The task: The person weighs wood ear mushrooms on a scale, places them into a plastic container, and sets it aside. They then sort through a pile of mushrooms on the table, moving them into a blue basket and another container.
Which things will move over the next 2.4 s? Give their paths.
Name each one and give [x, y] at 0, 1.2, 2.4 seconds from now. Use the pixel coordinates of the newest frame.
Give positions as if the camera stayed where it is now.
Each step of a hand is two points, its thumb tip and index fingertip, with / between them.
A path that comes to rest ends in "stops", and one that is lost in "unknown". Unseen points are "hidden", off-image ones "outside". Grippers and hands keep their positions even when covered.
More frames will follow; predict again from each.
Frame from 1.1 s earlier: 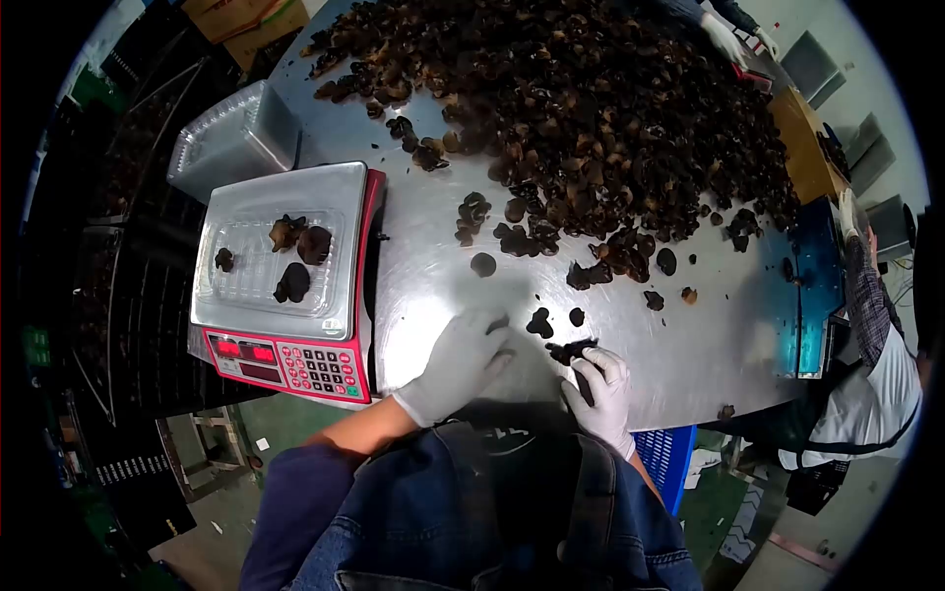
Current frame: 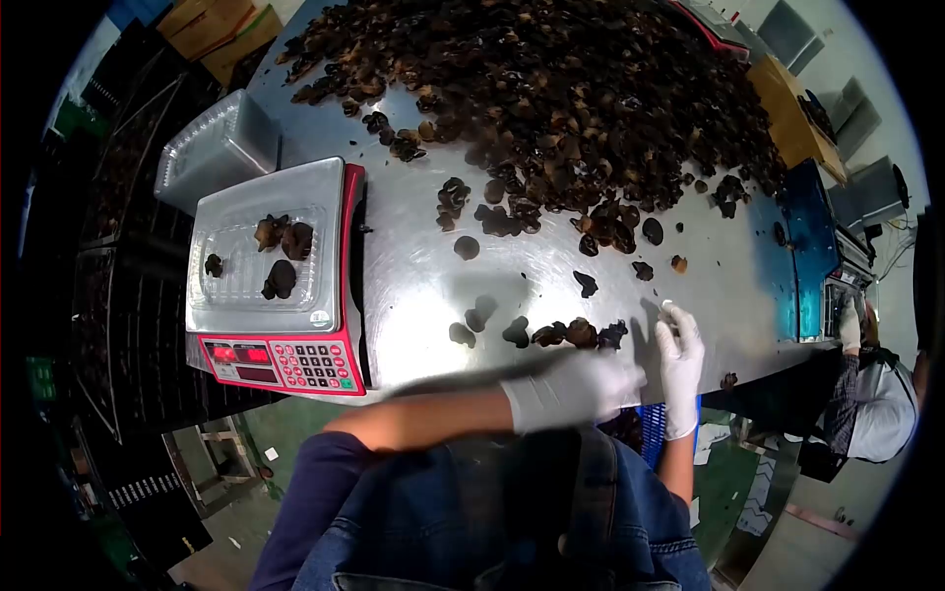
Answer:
small bunch of dark wood ear mushrooms: [579, 334] [579, 334] [561, 325]
handful of wood ear mushrooms: [506, 220] [505, 189] [548, 262]
left hand: [617, 399]/[633, 382] [513, 224]/[509, 214] [504, 217]/[507, 209]
right hand: [653, 331]/[662, 307] [591, 289]/[605, 260] [578, 318]/[574, 299]

